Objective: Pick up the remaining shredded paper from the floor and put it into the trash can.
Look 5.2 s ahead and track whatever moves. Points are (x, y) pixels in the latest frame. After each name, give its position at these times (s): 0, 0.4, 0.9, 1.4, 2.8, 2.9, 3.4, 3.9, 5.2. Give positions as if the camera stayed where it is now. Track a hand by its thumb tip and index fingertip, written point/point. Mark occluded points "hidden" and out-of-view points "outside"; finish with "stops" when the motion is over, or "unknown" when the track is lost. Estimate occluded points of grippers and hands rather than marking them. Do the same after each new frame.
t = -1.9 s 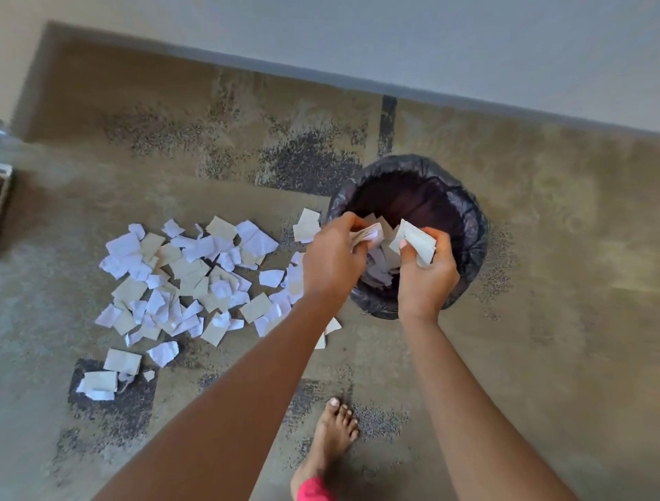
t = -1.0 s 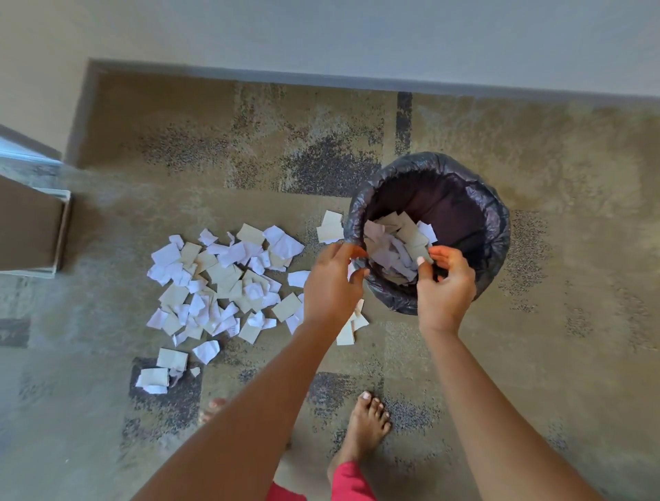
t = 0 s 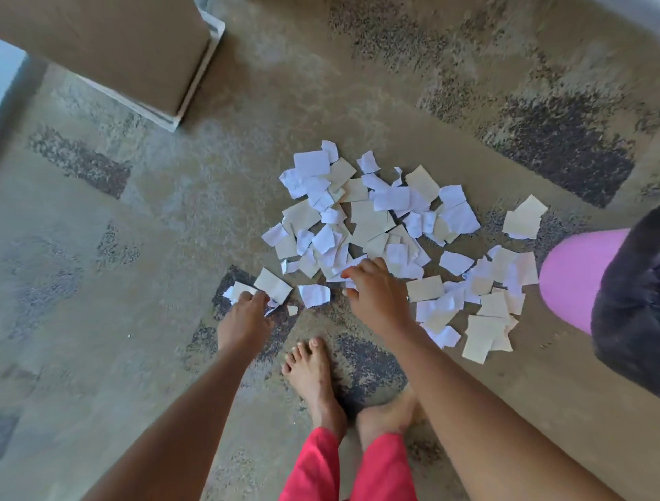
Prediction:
handful of beige and white paper scraps: (253, 291) (253, 291) (253, 291) (249, 291) (285, 285) (295, 273) (311, 220) (312, 221) (413, 208)
handful of white printed paper scraps: (309, 171) (309, 171) (309, 171) (309, 171) (309, 171) (309, 171) (310, 172) (305, 185) (483, 197)
left hand: (269, 322)/(264, 300) (274, 316)/(273, 296) (262, 315)/(261, 307) (253, 313)/(253, 308) (285, 292)/(275, 274) (292, 283)/(285, 270) (309, 233)/(290, 204) (307, 232)/(297, 213) (429, 217)/(414, 218)
right hand: (347, 287)/(343, 273) (312, 309)/(310, 302) (293, 312)/(293, 306) (318, 309)/(315, 297) (347, 246)/(357, 237) (352, 235)/(362, 226) (333, 193)/(323, 164) (336, 213)/(317, 170) (469, 227)/(486, 219)

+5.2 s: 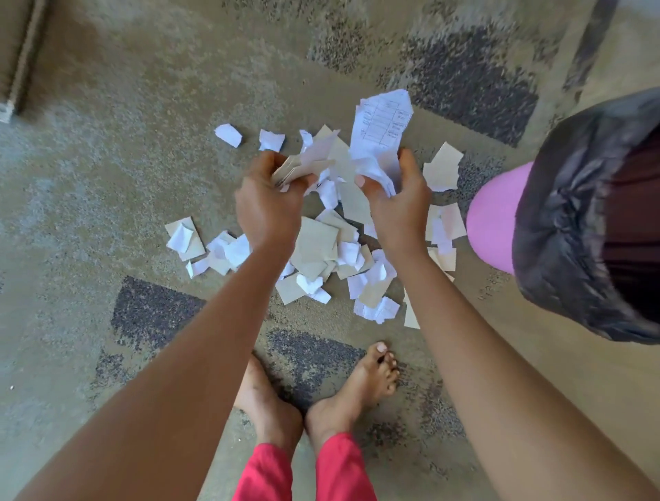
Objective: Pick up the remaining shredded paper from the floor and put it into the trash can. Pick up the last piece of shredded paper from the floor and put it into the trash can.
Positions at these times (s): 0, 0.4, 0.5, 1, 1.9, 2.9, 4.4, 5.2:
handful of beige and white paper scraps: (305, 165) (494, 103) (591, 95) outside outside (609, 204) stops
handful of white printed paper scraps: (377, 139) (638, 125) outside outside outside (602, 235) stops
handful of beige paper scraps: hidden hidden hidden hidden hidden (337, 254) (330, 250) (399, 220)
handful of cream paper scraps: hidden (437, 291) (437, 291) (437, 291) (437, 291) (437, 291) (419, 272) (477, 258)
left hand: (319, 171)/(300, 175) (529, 114)/(490, 122) (621, 89)/(583, 96) outside outside (349, 220)/(342, 201) (331, 267)/(313, 242) (412, 233)/(397, 212)
right hand: (367, 176)/(385, 164) (592, 152)/(632, 154) outside outside outside (457, 277)/(469, 259) (408, 286)/(421, 280) (476, 281)/(493, 272)

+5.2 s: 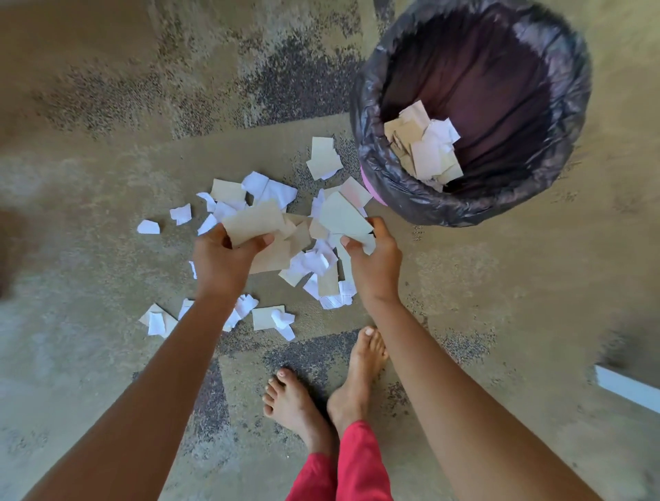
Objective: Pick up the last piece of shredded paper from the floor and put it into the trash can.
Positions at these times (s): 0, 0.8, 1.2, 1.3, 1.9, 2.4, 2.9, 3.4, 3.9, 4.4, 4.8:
handful of beige paper scraps: (260, 229) (454, 49) (464, 98) (468, 115) (422, 123) hidden hidden hidden hidden hidden hidden
handful of cream paper scraps: (345, 220) (497, 92) (500, 105) (496, 112) (430, 141) (430, 141) hidden hidden hidden hidden hidden
handful of white and beige paper scraps: (208, 310) (208, 310) (208, 310) (208, 310) (208, 310) (208, 310) (208, 310) (200, 315) (183, 322) (161, 320) (159, 319)
handful of white and cream paper scraps: (273, 320) (273, 320) (273, 320) (273, 320) (273, 320) (273, 320) (273, 320) (271, 317) (249, 266) (195, 258) (197, 264)
left hand: (273, 233)/(256, 224) (462, 67)/(438, 59) (467, 113)/(452, 96) (468, 119)/(455, 102) (362, 88)/(353, 79) (210, 253)/(207, 247) (218, 321)/(195, 301) (223, 314)/(193, 302) (204, 325)/(190, 320) (179, 327)/(163, 316) (183, 328)/(145, 313)
right hand: (349, 238)/(358, 225) (497, 111)/(515, 107) (498, 127)/(519, 123) (494, 130)/(516, 126) (439, 123)/(454, 125) (274, 243)/(281, 237) (288, 338)/(271, 300) (286, 328)/(283, 314) (255, 283)/(261, 278) (215, 278)/(186, 233) (224, 271)/(168, 258)

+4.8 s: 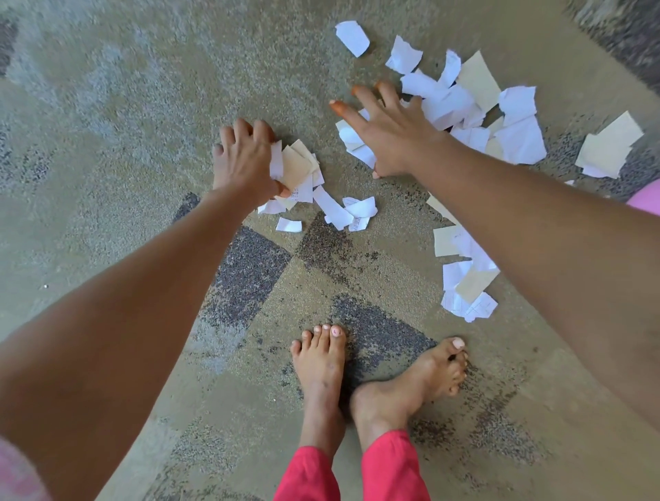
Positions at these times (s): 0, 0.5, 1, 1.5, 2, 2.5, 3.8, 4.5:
handful of white and beige paper scraps: (292, 167) (280, 176) (281, 221) (301, 222) (303, 222) (303, 220) outside outside
handful of white and cream paper scraps: (356, 137) (355, 152) (337, 198) (323, 198) (314, 195) (314, 193) outside outside
left hand: (286, 196)/(261, 140) (281, 197)/(270, 174) (280, 246)/(275, 223) (294, 237)/(283, 205) (291, 234)/(283, 208) (295, 234)/(287, 201) outside outside
right hand: (384, 173)/(344, 101) (382, 168)/(376, 131) (350, 219)/(357, 188) (328, 216)/(350, 182) (334, 216)/(339, 188) (341, 203)/(344, 181) outside outside

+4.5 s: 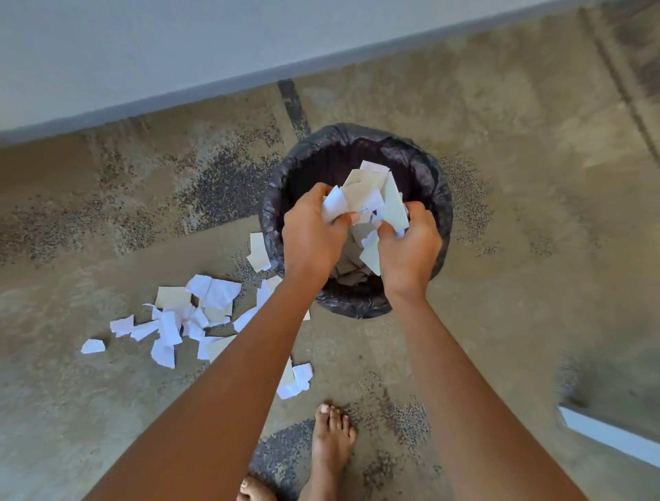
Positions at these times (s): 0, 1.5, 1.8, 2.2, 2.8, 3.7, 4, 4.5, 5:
handful of white paper scraps: hidden (158, 329) (158, 329) (158, 329) (156, 327) (179, 316) (184, 312) stops
large handful of white and cream paper scraps: hidden (277, 301) (277, 301) (277, 301) (269, 300) (257, 300) (248, 297) (236, 291) (224, 296)
left hand: (355, 214)/(337, 207) (154, 433)/(134, 422) (166, 440)/(140, 429) (182, 406)/(173, 408) (146, 332)/(110, 318) (190, 321)/(146, 308) (197, 320)/(158, 311) (185, 316)/(159, 326) (205, 306)/(179, 323)
right hand: (384, 221)/(397, 211) (265, 369)/(273, 350) (270, 391)/(295, 351) (260, 370)/(273, 353) (207, 291)/(213, 284) (260, 299)/(292, 276) (227, 311)/(263, 289) (227, 295)/(267, 283) (214, 318)/(249, 292)

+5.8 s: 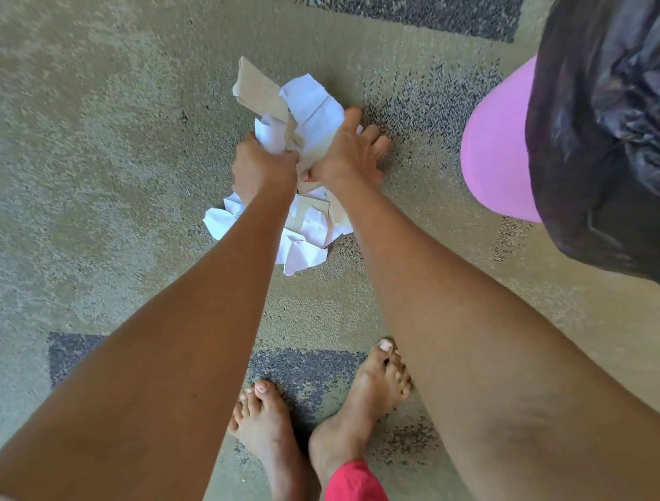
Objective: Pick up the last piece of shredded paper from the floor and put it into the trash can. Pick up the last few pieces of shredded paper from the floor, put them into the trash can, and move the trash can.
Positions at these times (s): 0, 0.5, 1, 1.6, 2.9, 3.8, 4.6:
handful of white paper scraps: (272, 132) (262, 148) (247, 125) outside outside hidden hidden
large handful of white and cream paper scraps: (320, 134) (343, 168) (375, 161) (617, 89) outside outside hidden
small bunch of torn paper scraps: hidden (299, 221) (299, 221) (299, 221) (299, 221) (282, 216) (262, 235)
left hand: (296, 151)/(272, 145) (277, 157)/(256, 145) (261, 126)/(229, 113) unknown
right hand: (307, 171)/(349, 119) (342, 177)/(359, 158) (390, 164)/(411, 140) unknown

